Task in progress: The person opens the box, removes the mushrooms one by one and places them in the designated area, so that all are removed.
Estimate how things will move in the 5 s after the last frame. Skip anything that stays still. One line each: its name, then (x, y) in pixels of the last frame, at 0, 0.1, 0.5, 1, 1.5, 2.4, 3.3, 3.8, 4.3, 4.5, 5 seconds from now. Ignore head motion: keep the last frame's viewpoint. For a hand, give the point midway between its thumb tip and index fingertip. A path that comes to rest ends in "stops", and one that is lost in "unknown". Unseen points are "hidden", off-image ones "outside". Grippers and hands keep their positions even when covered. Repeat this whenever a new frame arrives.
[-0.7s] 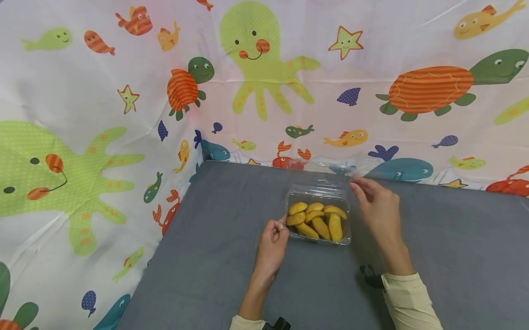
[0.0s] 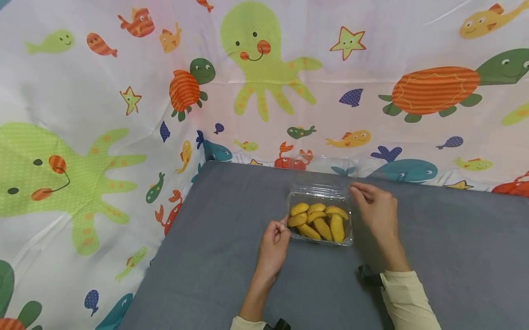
clear plastic box's hinged lid: (322, 172) (322, 172) (321, 170) (321, 175) (321, 178) (320, 184) stops
right hand: (353, 186) (353, 186) (352, 188) (352, 190) (354, 191) (352, 196) (357, 194) (354, 211) (350, 216) (347, 216) (341, 216)

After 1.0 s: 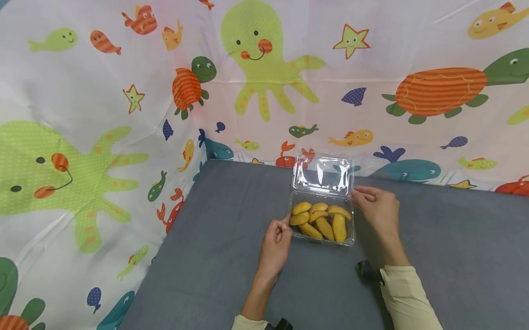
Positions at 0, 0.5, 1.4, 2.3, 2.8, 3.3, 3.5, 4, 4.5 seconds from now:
right hand: (354, 189) (356, 191) (354, 195) (359, 194) (356, 211) (352, 216) (349, 216) (343, 215) (342, 212)

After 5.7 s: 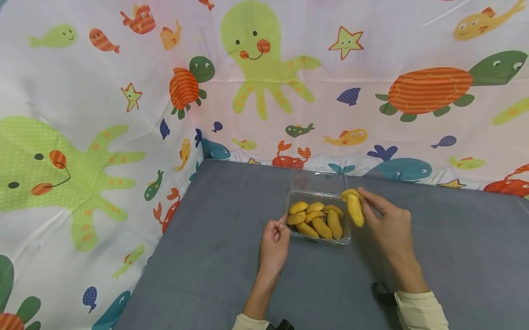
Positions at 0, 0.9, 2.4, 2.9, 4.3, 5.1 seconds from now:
yellow mushroom: (354, 206) (372, 207) (371, 215) stops
right hand: (362, 196) (381, 195) (378, 203) (382, 204) (353, 205) (332, 213)

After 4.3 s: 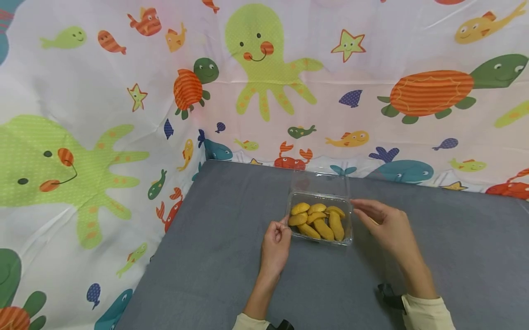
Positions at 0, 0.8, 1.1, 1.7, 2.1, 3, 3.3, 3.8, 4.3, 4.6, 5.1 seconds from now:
yellow mushroom: (322, 225) (322, 225) (322, 225) (322, 225) (321, 225) (321, 224) (325, 220) (342, 213) (360, 207) (373, 207) (390, 208)
right hand: (355, 206) (334, 214) (329, 215) (323, 215) (322, 214) (322, 213) (328, 210) (348, 201) (368, 195) (382, 194) (400, 196)

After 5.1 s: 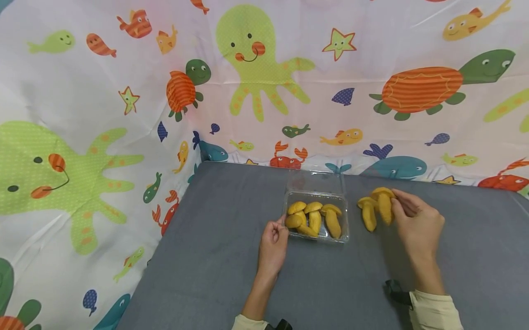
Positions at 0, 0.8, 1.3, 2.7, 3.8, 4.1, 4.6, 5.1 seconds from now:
yellow mushroom: (384, 204) (400, 210) (400, 214) (394, 216) stops
right hand: (394, 193) (410, 200) (410, 203) (403, 205) (410, 206) (410, 203) (396, 200) (374, 202)

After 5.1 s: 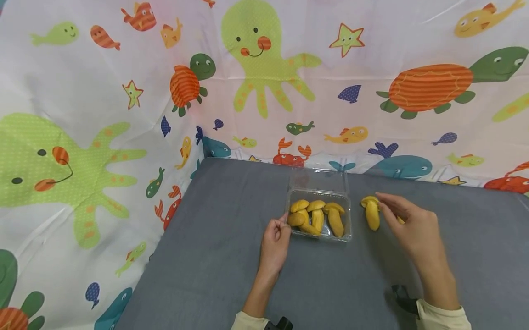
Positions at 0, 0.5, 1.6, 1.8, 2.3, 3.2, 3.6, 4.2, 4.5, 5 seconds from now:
yellow mushroom: (303, 224) (303, 224) (303, 224) (303, 224) (298, 224) (303, 223) (307, 221) (314, 218) (324, 212) (340, 208)
right hand: (379, 201) (356, 209) (305, 222) (301, 222) (297, 222) (304, 219) (308, 217) (316, 209) (329, 203) (346, 197)

